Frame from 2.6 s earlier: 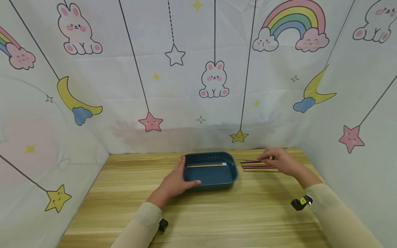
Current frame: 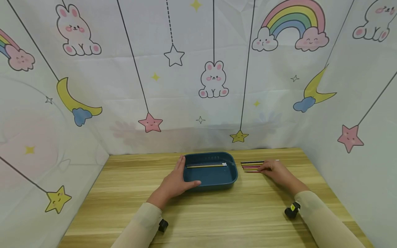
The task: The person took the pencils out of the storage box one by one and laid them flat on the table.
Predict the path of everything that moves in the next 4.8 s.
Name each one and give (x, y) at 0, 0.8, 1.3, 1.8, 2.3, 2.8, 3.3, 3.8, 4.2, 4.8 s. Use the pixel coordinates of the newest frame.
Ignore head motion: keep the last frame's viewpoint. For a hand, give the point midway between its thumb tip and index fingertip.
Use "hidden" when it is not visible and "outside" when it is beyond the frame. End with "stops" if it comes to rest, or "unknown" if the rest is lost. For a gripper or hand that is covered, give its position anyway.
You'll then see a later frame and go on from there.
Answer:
right hand: (254, 171) (230, 159) (210, 161) (200, 163) (198, 165) (199, 166) (198, 169) (199, 170) (199, 169) (204, 165)

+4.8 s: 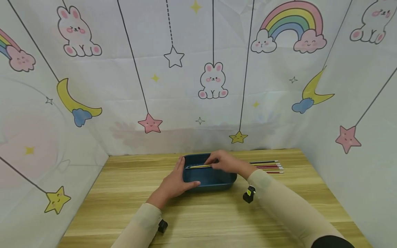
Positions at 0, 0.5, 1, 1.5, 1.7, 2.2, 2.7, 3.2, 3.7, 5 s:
yellow pencil: (209, 166) (223, 164) (240, 164) (258, 168) (261, 170) (265, 173) stops
right hand: (204, 165) (217, 163) (234, 163) (251, 167) (255, 168) (258, 171) (258, 173) (257, 174) (257, 172) (227, 160)

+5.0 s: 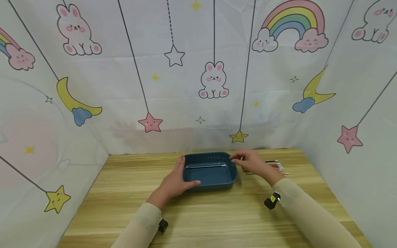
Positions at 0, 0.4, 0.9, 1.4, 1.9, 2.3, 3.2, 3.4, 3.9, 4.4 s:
right hand: (227, 160) (212, 160) (204, 163) (199, 167) stops

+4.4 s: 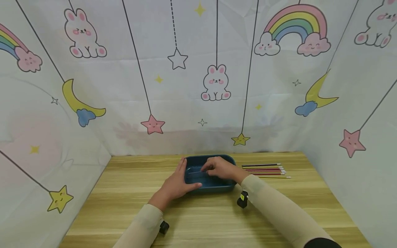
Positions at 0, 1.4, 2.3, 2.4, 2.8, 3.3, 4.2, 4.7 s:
dark blue pencil: (208, 171) (236, 165) (258, 164) (260, 165) (266, 168) (267, 176) (269, 180) (269, 180)
right hand: (201, 171) (231, 165) (252, 164) (254, 164) (261, 167) (263, 174) (261, 178) (261, 177)

